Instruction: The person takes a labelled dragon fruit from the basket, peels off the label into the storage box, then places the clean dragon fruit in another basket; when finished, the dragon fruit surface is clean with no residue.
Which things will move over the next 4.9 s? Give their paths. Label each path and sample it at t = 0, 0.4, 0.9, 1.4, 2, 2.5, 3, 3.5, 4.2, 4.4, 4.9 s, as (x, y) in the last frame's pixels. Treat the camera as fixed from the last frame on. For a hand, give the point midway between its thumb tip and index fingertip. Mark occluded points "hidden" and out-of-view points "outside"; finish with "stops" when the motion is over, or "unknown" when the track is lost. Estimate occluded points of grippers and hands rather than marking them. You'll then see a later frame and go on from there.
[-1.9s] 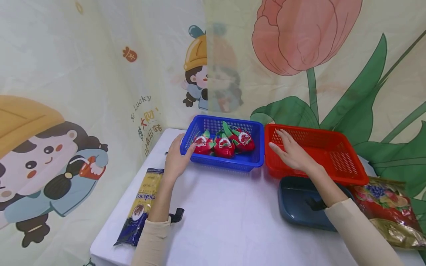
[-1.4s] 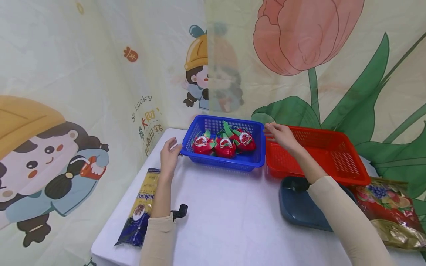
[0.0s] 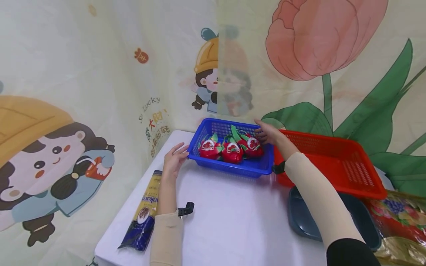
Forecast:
red dragon fruit with green leaves: (252, 146) (252, 146) (251, 147) (252, 141) (255, 134) (262, 139) (268, 157) (268, 181) (255, 209) (254, 212) (252, 214)
red and white fruit label: (253, 143) (253, 143) (252, 144) (255, 138) (261, 131) (267, 138) (277, 158) (277, 185) (263, 213) (261, 216) (258, 216)
right hand: (254, 126) (251, 131) (253, 136) (257, 131) (264, 125) (271, 131) (278, 148) (279, 174) (268, 204) (266, 207) (263, 207)

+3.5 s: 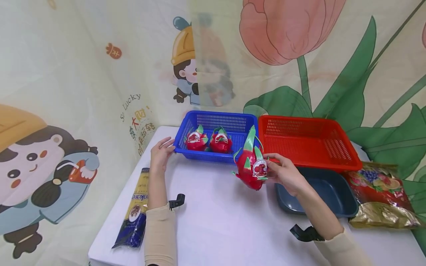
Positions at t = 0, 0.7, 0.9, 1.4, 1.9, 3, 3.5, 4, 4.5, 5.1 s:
red dragon fruit with green leaves: (252, 168) (242, 195) (241, 198) stops
red and white fruit label: (260, 170) (249, 198) (247, 201) (245, 202) (246, 200) (243, 196) stops
left hand: (170, 142) (171, 141) (171, 142) (170, 142) (172, 149) (230, 172) (229, 170) (230, 170) stops
right hand: (263, 159) (254, 189) (253, 192) (250, 192) (249, 192) (255, 184) (248, 178) (246, 181) (246, 184) (244, 187)

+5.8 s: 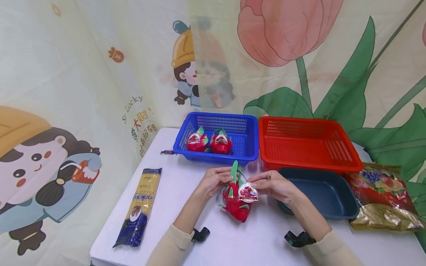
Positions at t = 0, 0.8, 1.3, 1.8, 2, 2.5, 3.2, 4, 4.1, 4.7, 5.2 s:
red and white fruit label: (248, 193) (279, 180) (287, 185) (289, 192) stops
right hand: (249, 183) (281, 172) (286, 177) (288, 184) (290, 185) (292, 183) (299, 182) (272, 175) (267, 174) (246, 174) (242, 178)

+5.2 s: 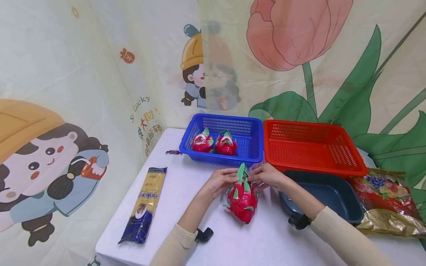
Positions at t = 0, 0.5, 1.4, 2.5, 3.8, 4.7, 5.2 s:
red dragon fruit with green leaves: (243, 202) (249, 203) (281, 183) (290, 142) (282, 147) (277, 145) (277, 145)
left hand: (239, 174) (240, 172) (254, 167) (270, 161) (269, 160) (242, 163) (218, 158)
right hand: (247, 180) (254, 180) (286, 155) (299, 125) (283, 132) (285, 120) (258, 122)

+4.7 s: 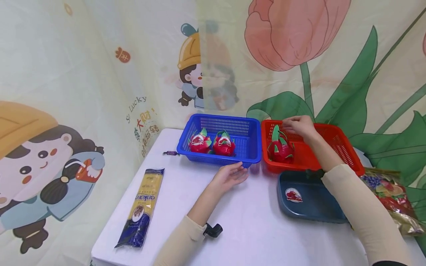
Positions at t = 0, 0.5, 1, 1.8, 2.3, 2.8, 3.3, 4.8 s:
red dragon fruit with green leaves: (224, 146) (224, 146) (224, 146) (224, 146) (222, 146) (226, 145) (228, 139) (244, 178)
red and white fruit label: (224, 141) (224, 141) (224, 141) (224, 141) (222, 143) (226, 143) (231, 135) (249, 177)
left hand: (240, 164) (216, 159) (193, 153) (187, 154) stops
right hand: (283, 120) (256, 122) (236, 125) (226, 130) (226, 134) (234, 132) (238, 127) (250, 155)

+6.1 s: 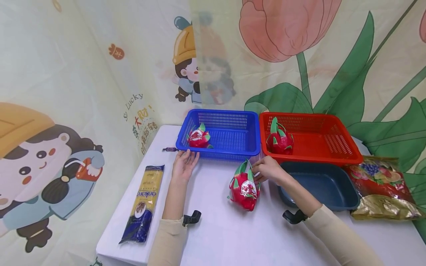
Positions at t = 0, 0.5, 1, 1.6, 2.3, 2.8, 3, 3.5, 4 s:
red and white fruit label: (249, 189) (246, 187) (243, 183) (242, 183) (244, 187) (245, 188) (245, 189) (243, 190) (241, 189)
left hand: (186, 150) (186, 150) (197, 152) (228, 165) (232, 170) stops
right hand: (250, 170) (249, 169) (248, 169) (252, 163) (249, 175) (247, 180) (247, 180) stops

